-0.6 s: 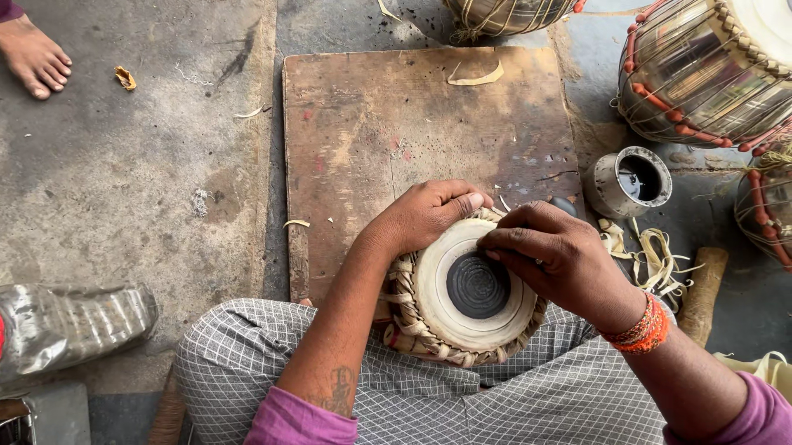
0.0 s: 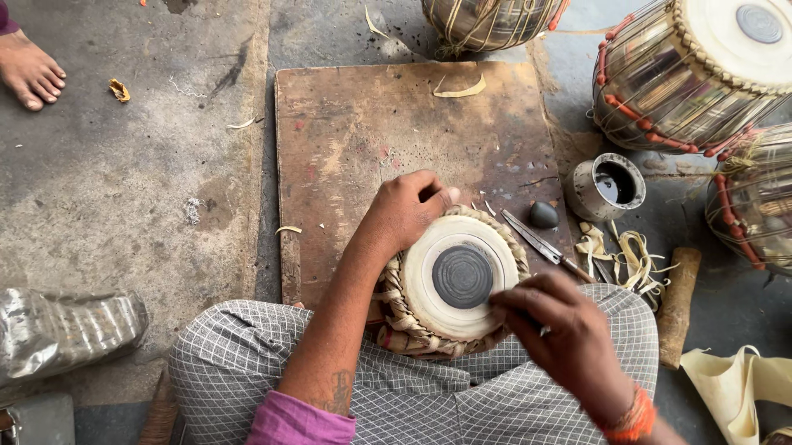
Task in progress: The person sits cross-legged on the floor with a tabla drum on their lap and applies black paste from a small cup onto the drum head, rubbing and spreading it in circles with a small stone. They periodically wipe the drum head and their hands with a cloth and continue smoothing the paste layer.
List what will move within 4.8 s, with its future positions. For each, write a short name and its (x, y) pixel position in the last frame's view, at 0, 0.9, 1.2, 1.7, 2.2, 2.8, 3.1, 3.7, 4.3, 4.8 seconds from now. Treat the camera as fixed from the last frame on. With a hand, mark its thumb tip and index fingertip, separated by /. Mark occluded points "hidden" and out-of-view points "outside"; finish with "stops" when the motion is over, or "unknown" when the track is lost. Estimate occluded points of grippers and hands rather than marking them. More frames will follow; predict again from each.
small dark scraping tool: hidden hidden hidden (504, 246) (509, 247) (514, 249) (515, 248) (518, 247) (527, 306) hidden
left hand: (454, 193)/(436, 204) (461, 202)/(462, 203) (455, 201)/(438, 211) (463, 203)/(470, 204) (466, 206)/(461, 210) (463, 202)/(468, 200) (463, 204)/(453, 209) (457, 198)/(461, 192) (449, 201)/(450, 198) (462, 199)/(468, 205)
right hand: (499, 308)/(494, 290) (486, 261)/(479, 243) (498, 299)/(494, 283) (472, 250)/(461, 234) (497, 289)/(494, 274) (484, 253)/(478, 235) (498, 277)/(496, 264) (488, 248)/(485, 232) (498, 298)/(496, 284) (472, 256)/(461, 240)

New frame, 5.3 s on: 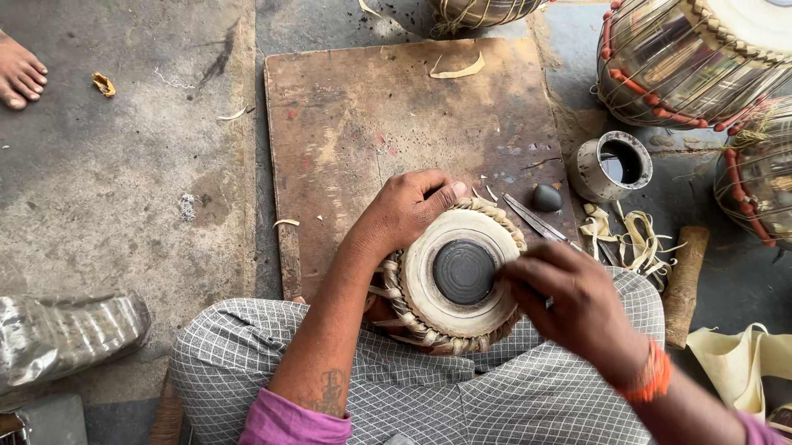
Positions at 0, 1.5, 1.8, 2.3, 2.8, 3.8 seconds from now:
small dark scraping tool: hidden (519, 250) (530, 311) (512, 234) (535, 298) (533, 307)
right hand: (501, 287)/(498, 269) (495, 249)/(491, 233) (497, 294)/(497, 279) (485, 237)/(480, 222) (505, 282)/(505, 271) (501, 294)/(499, 280)

